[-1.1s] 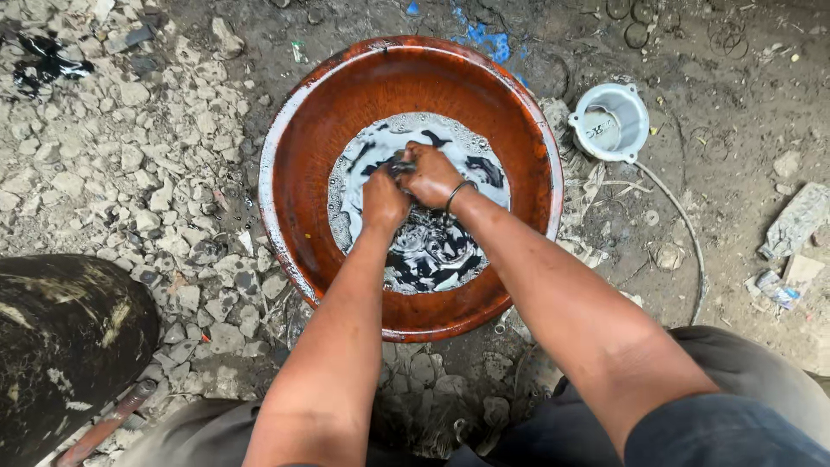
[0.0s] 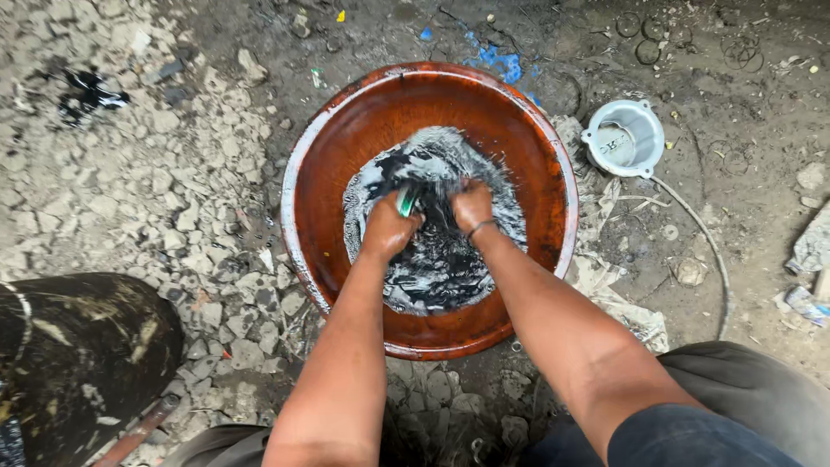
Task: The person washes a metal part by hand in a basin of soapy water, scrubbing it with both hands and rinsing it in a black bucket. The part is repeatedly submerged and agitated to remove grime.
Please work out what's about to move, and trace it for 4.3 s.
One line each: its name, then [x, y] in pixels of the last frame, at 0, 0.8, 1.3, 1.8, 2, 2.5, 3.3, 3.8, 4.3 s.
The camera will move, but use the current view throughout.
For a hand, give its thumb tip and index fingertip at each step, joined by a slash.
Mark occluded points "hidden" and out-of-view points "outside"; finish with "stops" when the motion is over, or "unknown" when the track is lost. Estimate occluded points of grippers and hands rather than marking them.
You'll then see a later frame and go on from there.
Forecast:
round green metal part: [407, 200] [427, 184] [408, 184] [406, 184] [438, 200] [431, 193] [409, 193] [398, 192] [412, 184]
left hand: [419, 219]/[409, 205] [424, 193]/[421, 179] [416, 186]/[417, 184] [416, 197]/[404, 191] [437, 227]/[429, 215] [435, 217]/[433, 205] [419, 209]/[398, 205] [411, 190]/[406, 181] [427, 205]/[412, 188]
right hand: [445, 188]/[446, 184] [446, 188]/[443, 181] [419, 184]/[423, 181] [420, 187]/[421, 183] [443, 171]/[440, 170] [444, 164]/[446, 165] [448, 199]/[451, 173] [404, 191]/[404, 173] [415, 184]/[408, 168]

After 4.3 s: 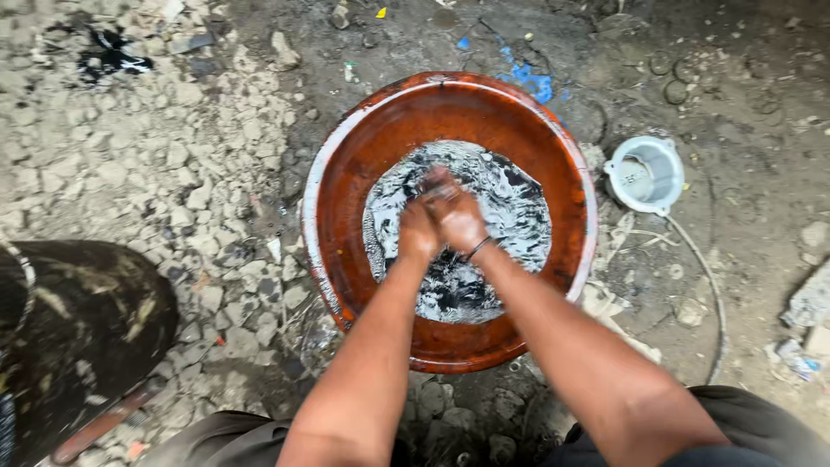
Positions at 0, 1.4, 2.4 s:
left hand: [441, 220]/[427, 202] [436, 219]/[434, 205] [422, 230]/[412, 224]
right hand: [434, 199]/[428, 183] [433, 206]/[427, 200] [454, 242]/[455, 219]

